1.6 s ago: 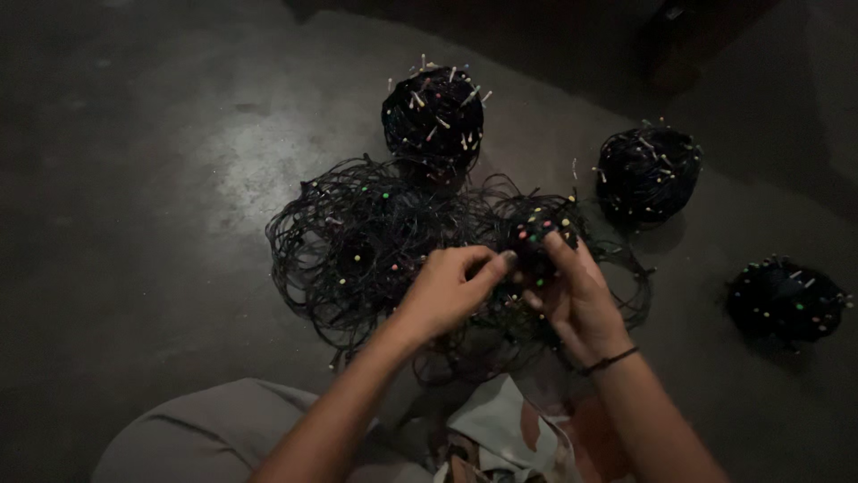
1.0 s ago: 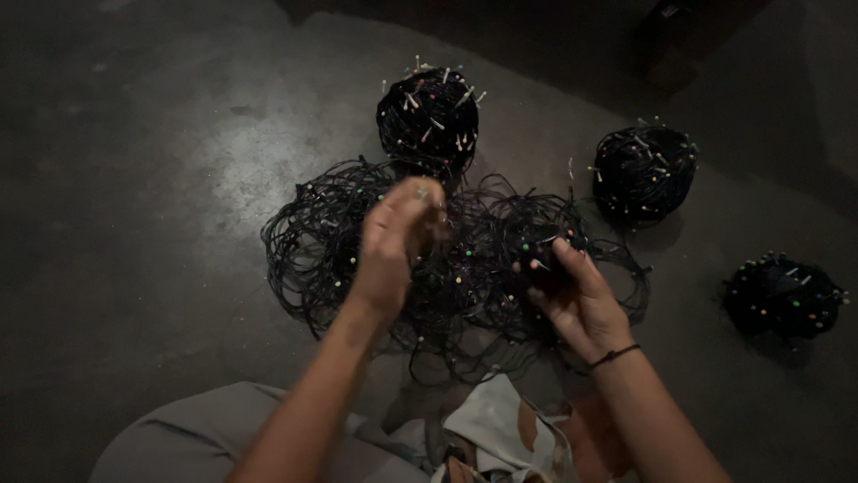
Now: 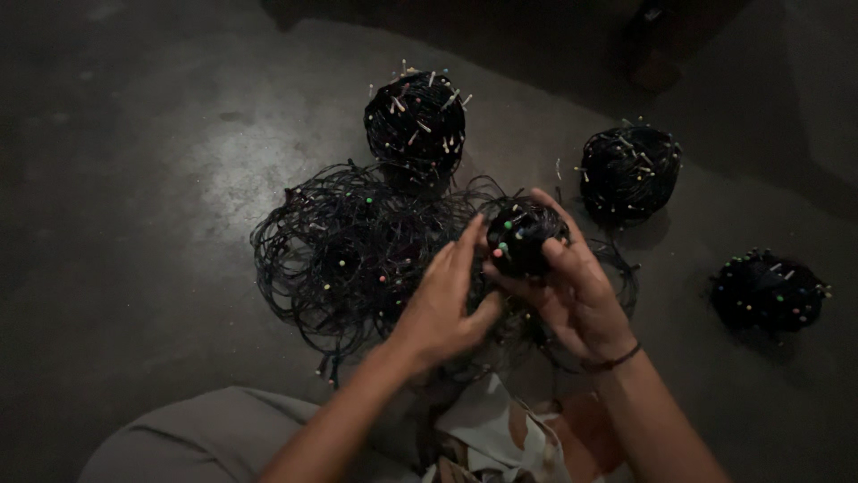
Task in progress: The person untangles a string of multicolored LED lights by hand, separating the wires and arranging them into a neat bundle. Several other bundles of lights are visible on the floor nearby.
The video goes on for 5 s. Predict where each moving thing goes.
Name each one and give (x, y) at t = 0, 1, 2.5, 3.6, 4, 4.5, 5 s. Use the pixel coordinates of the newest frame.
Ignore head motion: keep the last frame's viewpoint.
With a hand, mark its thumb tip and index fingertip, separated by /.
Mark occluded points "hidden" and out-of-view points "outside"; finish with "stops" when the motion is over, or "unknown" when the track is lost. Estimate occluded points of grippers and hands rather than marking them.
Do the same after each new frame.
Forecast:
small ball of multicolored string lights: (524, 237) (564, 253) (566, 245) (513, 244) (494, 244) (454, 226) (408, 216)
left hand: (492, 299)/(474, 217) (338, 188)/(361, 218) (359, 190)/(391, 209) (491, 288)/(471, 213) (480, 269)/(479, 227) (437, 242)/(444, 205) (363, 202)/(429, 205)
right hand: (551, 246)/(534, 199) (604, 235)/(551, 228) (609, 240)/(558, 220) (495, 286)/(538, 215) (498, 290)/(554, 210) (534, 251)/(517, 258) (625, 223)/(602, 237)

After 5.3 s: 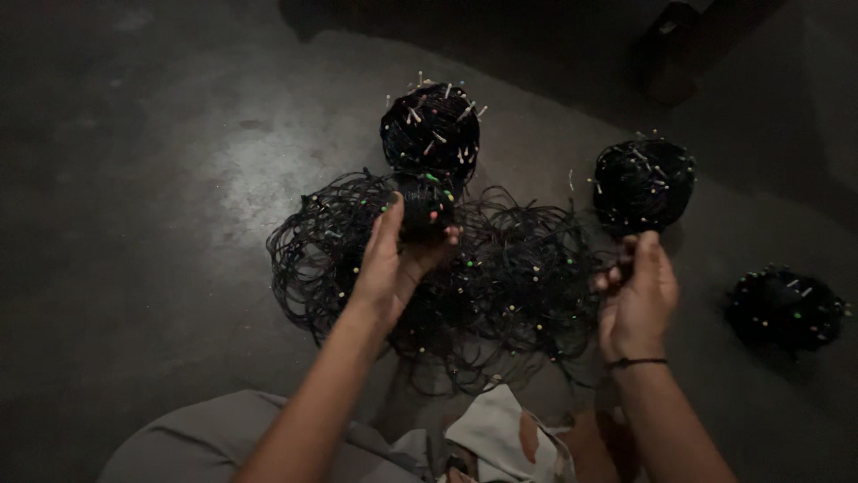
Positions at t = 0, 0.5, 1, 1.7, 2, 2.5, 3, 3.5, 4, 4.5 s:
small ball of multicolored string lights: (422, 215) (447, 232) (456, 248) (420, 219) (420, 224) (456, 266) (434, 235) (430, 241) (453, 264) (401, 226)
left hand: (393, 195)/(429, 208) (459, 242)/(446, 207) (431, 218)/(448, 243) (382, 199)/(420, 209) (388, 198)/(425, 214) (430, 228)/(454, 253) (406, 202)/(452, 226) (400, 206)/(445, 224) (434, 223)/(464, 246) (358, 197)/(415, 209)
right hand: (652, 239)/(629, 244) (545, 264)/(581, 217) (548, 254)/(525, 272) (662, 232)/(622, 253) (672, 232)/(668, 221) (484, 305)/(483, 257) (498, 285)/(496, 276) (624, 236)/(618, 228) (525, 304)/(496, 244) (528, 263)/(511, 254)

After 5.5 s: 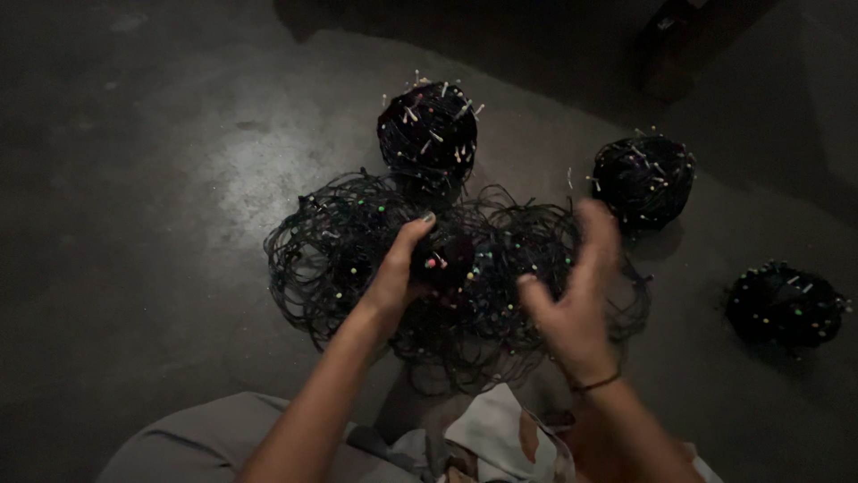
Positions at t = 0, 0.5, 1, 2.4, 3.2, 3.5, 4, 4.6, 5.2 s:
small ball of multicolored string lights: (441, 258) (436, 247) (437, 252) (404, 228) (443, 270) (455, 283) (448, 273) (428, 240) (450, 267)
left hand: (422, 220)/(450, 238) (412, 216)/(439, 227) (415, 212)/(443, 230) (375, 200)/(398, 207) (435, 227)/(452, 230) (447, 238)/(470, 252) (429, 217)/(478, 271) (414, 207)/(429, 228) (446, 241)/(456, 248)
right hand: (530, 280)/(585, 213) (504, 282)/(491, 274) (643, 242)/(619, 226) (585, 262)/(563, 267) (572, 271)/(571, 231) (502, 297)/(487, 250) (505, 284)/(493, 273) (555, 270)/(536, 262) (603, 257)/(613, 210)

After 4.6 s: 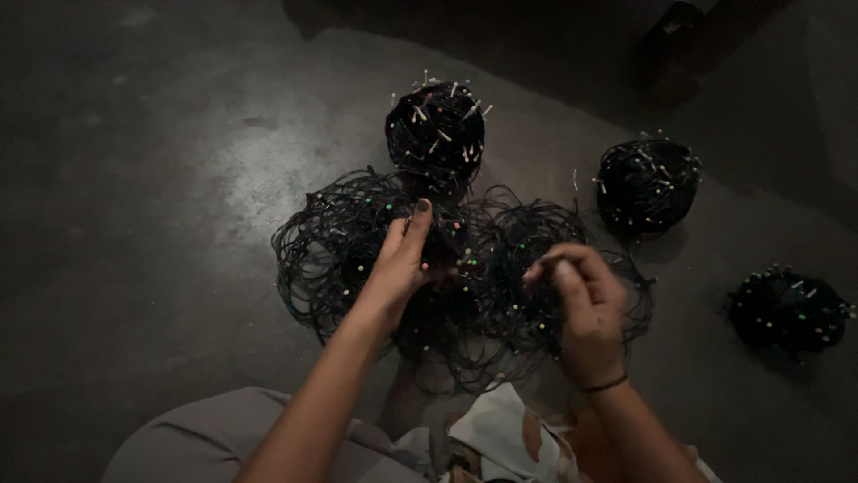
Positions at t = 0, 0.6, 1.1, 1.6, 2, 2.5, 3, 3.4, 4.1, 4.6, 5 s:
small ball of multicolored string lights: (434, 237) (456, 265) (472, 290) (435, 239) (442, 240) (448, 242) (471, 271) (470, 256) (496, 255) (583, 231) (549, 271)
left hand: (421, 204)/(435, 225) (454, 238)/(463, 246) (467, 259)/(489, 265) (416, 210)/(448, 226) (416, 209)/(439, 225) (426, 215)/(467, 239) (458, 248)/(477, 246) (457, 245)/(438, 219) (478, 253)/(455, 216) (517, 268)/(532, 277) (542, 238)/(556, 243)
right hand: (563, 268)/(544, 261) (611, 256)/(622, 209) (533, 266)/(518, 243) (565, 260)/(542, 253) (637, 251)/(606, 253) (564, 264)/(596, 220) (515, 283)/(501, 212) (472, 287)/(473, 226) (496, 299)/(482, 225) (562, 272)/(574, 208) (534, 302)/(542, 241)

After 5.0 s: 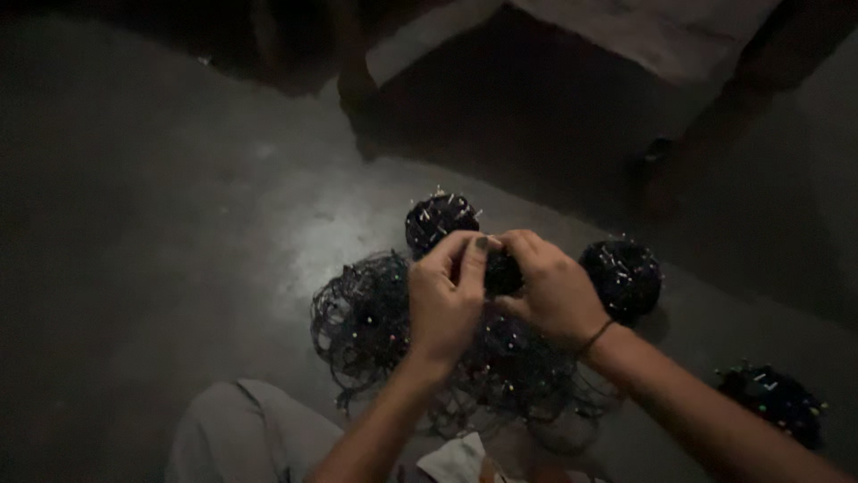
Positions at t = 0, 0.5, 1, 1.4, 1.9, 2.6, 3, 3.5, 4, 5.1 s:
small ball of multicolored string lights: (505, 270) (517, 278) (515, 296) (534, 335) (547, 261) (562, 288) (567, 260) (556, 326) (555, 275) (567, 346)
left hand: (481, 235)/(497, 240) (495, 294)/(493, 313) (479, 327)/(481, 346) (495, 310)/(472, 310) (535, 301)/(534, 282) (540, 287)/(528, 286) (501, 300)/(502, 307) (526, 300)/(515, 296) (549, 300)/(545, 301) (528, 290)/(512, 285)
right hand: (494, 300)/(498, 242) (513, 286)/(517, 257) (539, 312)/(512, 283) (534, 371)/(518, 321) (571, 260)/(546, 258) (544, 298)/(564, 257) (608, 265)/(566, 250) (555, 359)/(546, 295) (570, 286)/(563, 248) (586, 338)/(552, 317)

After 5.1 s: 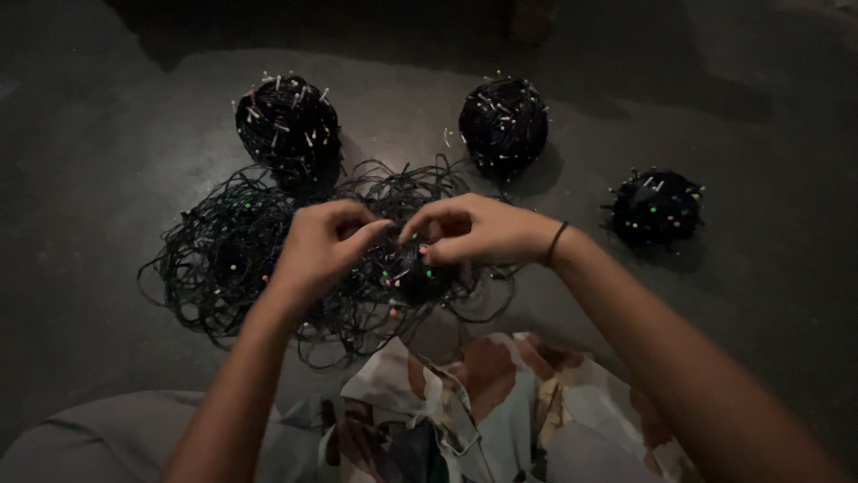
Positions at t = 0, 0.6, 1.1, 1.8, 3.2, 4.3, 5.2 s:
small ball of multicolored string lights: (420, 270) (433, 177) (423, 288) (414, 217) (433, 209) (416, 228) (452, 211)
left hand: (383, 228)/(373, 228) (379, 229)/(385, 229) (385, 252)/(374, 250) (393, 237)/(391, 235) (408, 233)/(408, 228) (377, 192)/(391, 200) (413, 239)/(410, 236)
right hand: (429, 257)/(406, 247) (462, 182)/(442, 183) (439, 269)/(434, 263) (428, 220)/(437, 222) (456, 215)/(456, 211) (441, 229)/(422, 200) (470, 200)/(449, 201)

